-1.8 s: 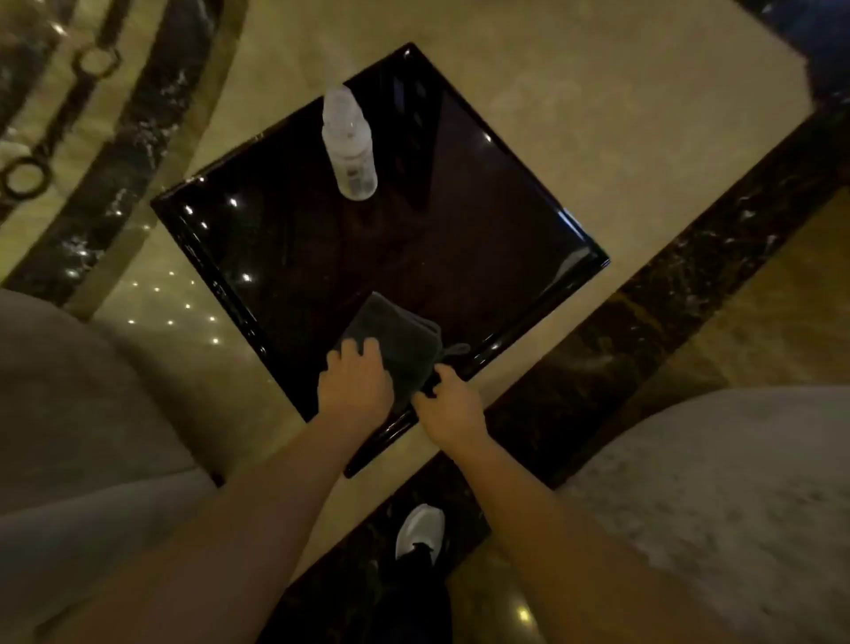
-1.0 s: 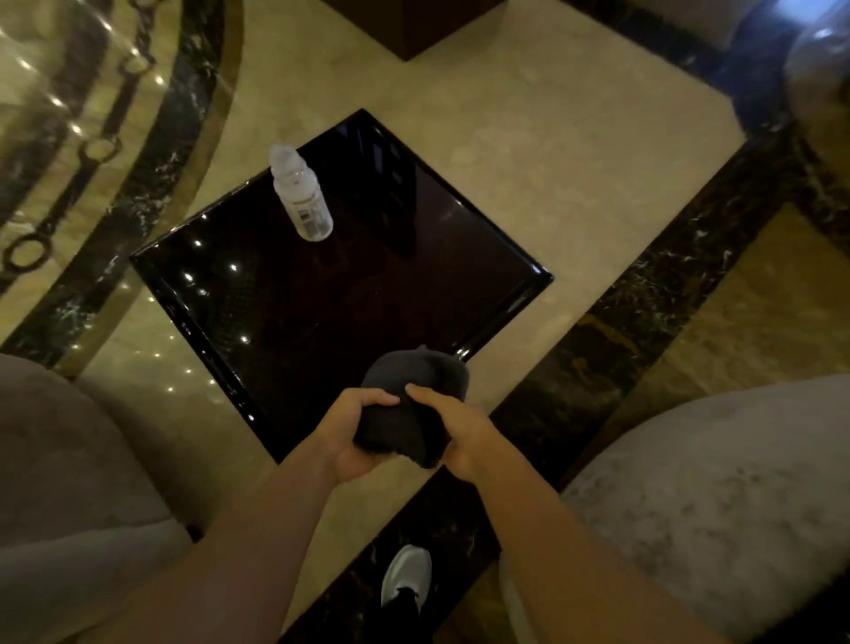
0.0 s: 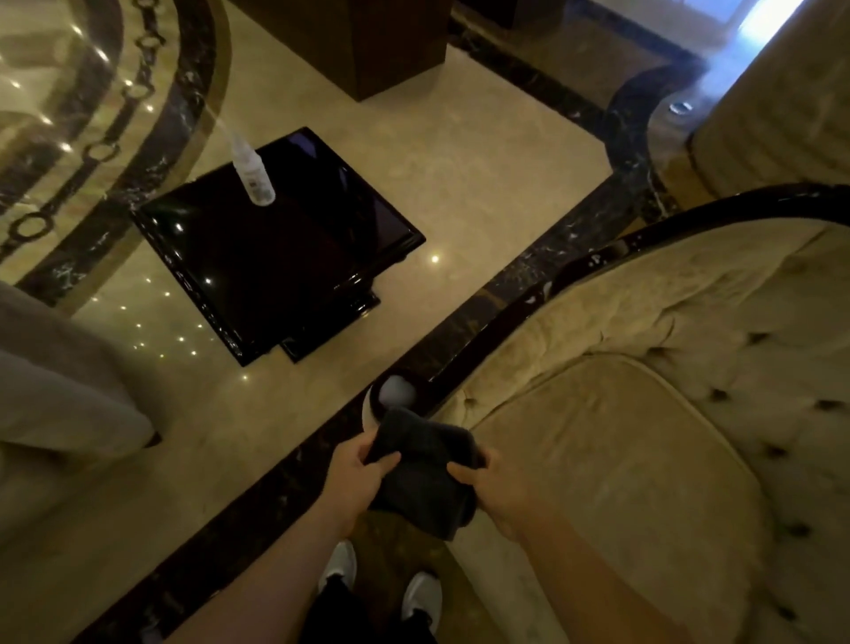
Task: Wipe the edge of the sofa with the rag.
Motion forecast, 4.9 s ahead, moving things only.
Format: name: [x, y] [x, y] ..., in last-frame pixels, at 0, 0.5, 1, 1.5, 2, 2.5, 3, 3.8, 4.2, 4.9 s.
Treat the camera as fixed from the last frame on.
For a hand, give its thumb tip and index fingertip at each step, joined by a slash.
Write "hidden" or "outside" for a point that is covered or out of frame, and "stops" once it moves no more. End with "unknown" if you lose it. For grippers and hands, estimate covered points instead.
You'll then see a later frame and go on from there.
dark gray rag: [424, 471] [413, 397] [413, 408] [427, 400] [484, 343] [537, 295] [627, 247] [825, 202] outside outside
left hand: [399, 454]/[404, 435] [362, 429]/[353, 400] [404, 459]/[377, 409] [414, 463]/[369, 408] [471, 394]/[441, 347] [516, 335]/[502, 320] [590, 283]/[572, 253] [785, 217]/[765, 193] outside outside
right hand: [442, 463]/[450, 447] [370, 425]/[385, 379] [388, 443]/[393, 400] [410, 430]/[394, 400] [458, 382]/[445, 354] [513, 320]/[507, 292] [594, 256]/[590, 243] [798, 197]/[813, 181] outside outside

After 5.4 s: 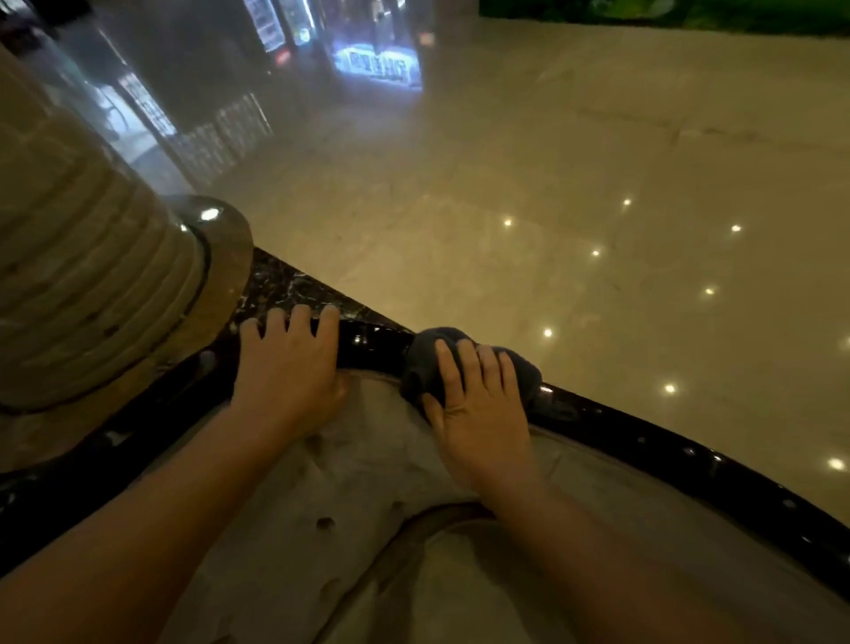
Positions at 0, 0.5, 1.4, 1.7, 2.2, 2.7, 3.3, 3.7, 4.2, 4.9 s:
dark gray rag: [467, 372] [629, 436] [752, 489] [764, 511] [738, 497] outside outside outside outside outside
left hand: [344, 372]/[325, 311] [551, 385]/[526, 382] [605, 357]/[563, 392] [600, 357]/[554, 384] [594, 360]/[551, 389] outside/[815, 512] outside/[848, 538] outside outside/[842, 539] outside
right hand: [426, 388]/[442, 335] [576, 446]/[600, 396] [656, 460]/[718, 424] [678, 551]/[741, 472] [628, 532]/[693, 436] outside outside outside outside outside

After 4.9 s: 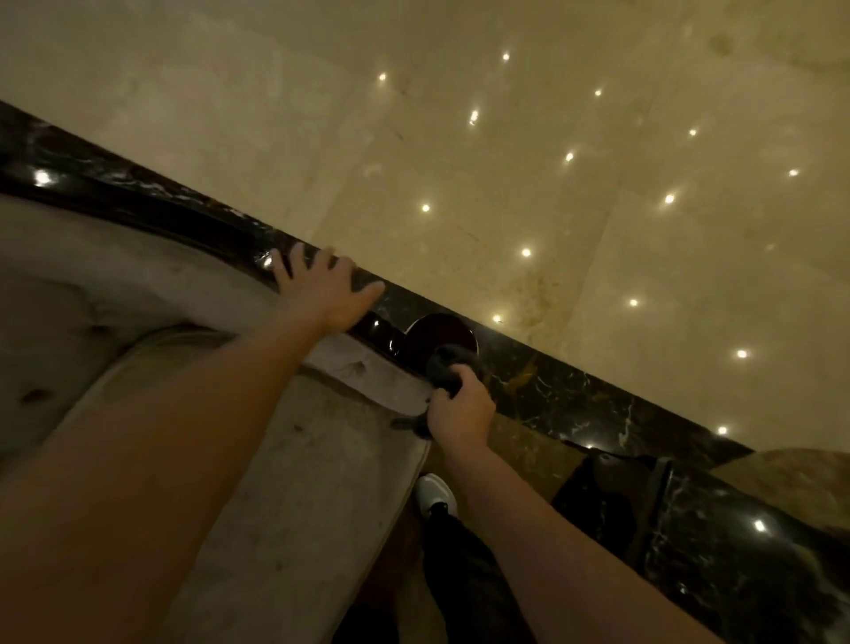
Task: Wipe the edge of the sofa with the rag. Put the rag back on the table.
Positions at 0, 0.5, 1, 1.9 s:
dark gray rag: [445, 382] [215, 639] hidden outside
left hand: [377, 285]/[347, 269] [162, 598]/[206, 570] unknown
right hand: [437, 394]/[439, 369] outside/[217, 597] unknown

